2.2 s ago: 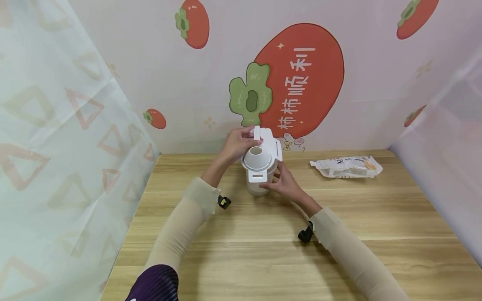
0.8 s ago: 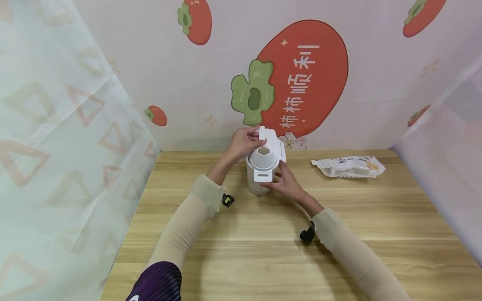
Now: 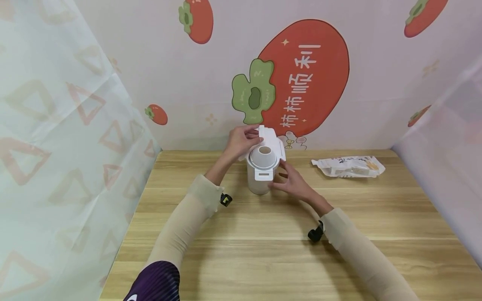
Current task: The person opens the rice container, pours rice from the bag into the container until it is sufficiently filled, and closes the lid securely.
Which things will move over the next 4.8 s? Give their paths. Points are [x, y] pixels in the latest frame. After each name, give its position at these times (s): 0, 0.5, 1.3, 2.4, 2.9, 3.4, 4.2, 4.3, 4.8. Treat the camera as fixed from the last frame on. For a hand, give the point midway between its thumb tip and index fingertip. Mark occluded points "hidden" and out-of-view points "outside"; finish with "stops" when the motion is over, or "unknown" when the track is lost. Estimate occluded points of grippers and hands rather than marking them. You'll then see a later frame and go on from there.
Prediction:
left hand: [261, 132] [252, 130] [248, 145] [250, 148] [249, 149] [249, 150] [248, 150] [249, 149] [252, 150]
right hand: [271, 170] [286, 163] [285, 150] [277, 150] [277, 151] [277, 152] [280, 152] stops

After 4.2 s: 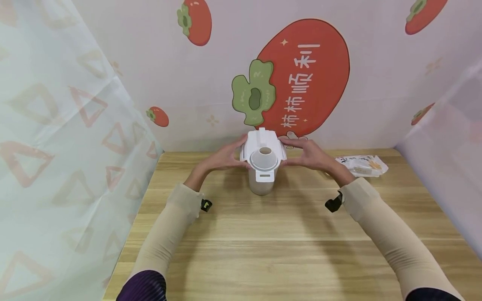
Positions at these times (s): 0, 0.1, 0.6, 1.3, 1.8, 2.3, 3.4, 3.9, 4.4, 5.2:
right hand: [281, 152] [282, 152] [282, 152] [280, 155] [281, 154] [281, 154] [280, 155] [279, 155] [279, 154] [280, 136]

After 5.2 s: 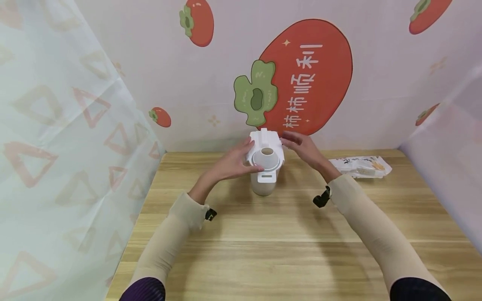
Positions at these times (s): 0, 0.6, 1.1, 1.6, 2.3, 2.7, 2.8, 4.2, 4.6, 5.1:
translucent plastic rice container: [263, 184] [263, 184] [263, 185] [262, 185] [262, 178] [263, 179] [263, 179] [262, 174] stops
left hand: [259, 154] [266, 157] [267, 158] [263, 157] [252, 155] [253, 157] [255, 161] [246, 149] stops
right hand: [282, 136] [271, 130] [268, 131] [273, 133] [283, 145] [284, 141] [281, 141] [278, 150] [278, 155] [276, 155]

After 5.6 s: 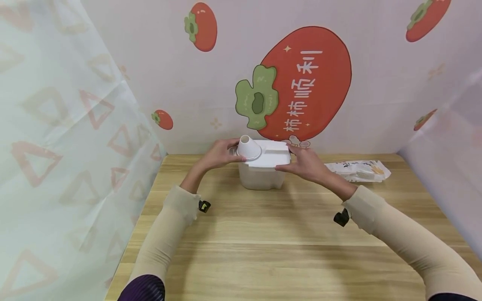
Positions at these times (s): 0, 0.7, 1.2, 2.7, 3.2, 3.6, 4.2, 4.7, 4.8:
white container lid with cone-shaped cap: [264, 153] [265, 153] [270, 153] [274, 154] [274, 154] [274, 155] [271, 153] [265, 152] [266, 153]
left hand: [246, 150] [248, 141] [268, 146] [279, 157] [279, 157] [279, 157] [270, 148] [249, 139] [247, 141]
right hand: [280, 156] [288, 157] [289, 156] [290, 157] [289, 157] [289, 157] [289, 151] [285, 151] [285, 152]

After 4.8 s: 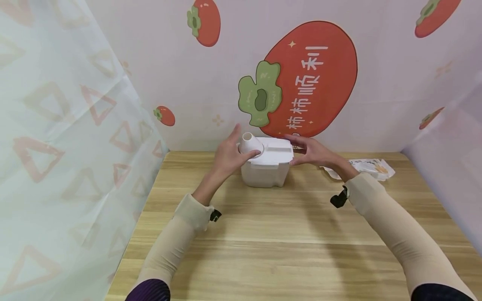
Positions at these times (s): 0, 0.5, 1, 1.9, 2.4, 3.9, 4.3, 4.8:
translucent plastic rice container: [265, 174] [265, 174] [265, 174] [265, 177] [267, 178] [272, 181] stops
left hand: [250, 138] [250, 146] [249, 143] [252, 139] [253, 145] [260, 147] stops
right hand: [287, 150] [286, 150] [284, 152] [284, 166] [290, 159] [283, 163] [282, 164] [289, 161]

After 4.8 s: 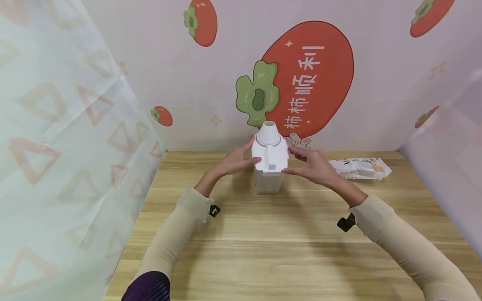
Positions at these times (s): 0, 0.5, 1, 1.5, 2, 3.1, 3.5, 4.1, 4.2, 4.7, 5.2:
right hand: [286, 160] [291, 152] [288, 150] [288, 151] [288, 152] [286, 152] [286, 150] [287, 151] [287, 151] [290, 146] [281, 137]

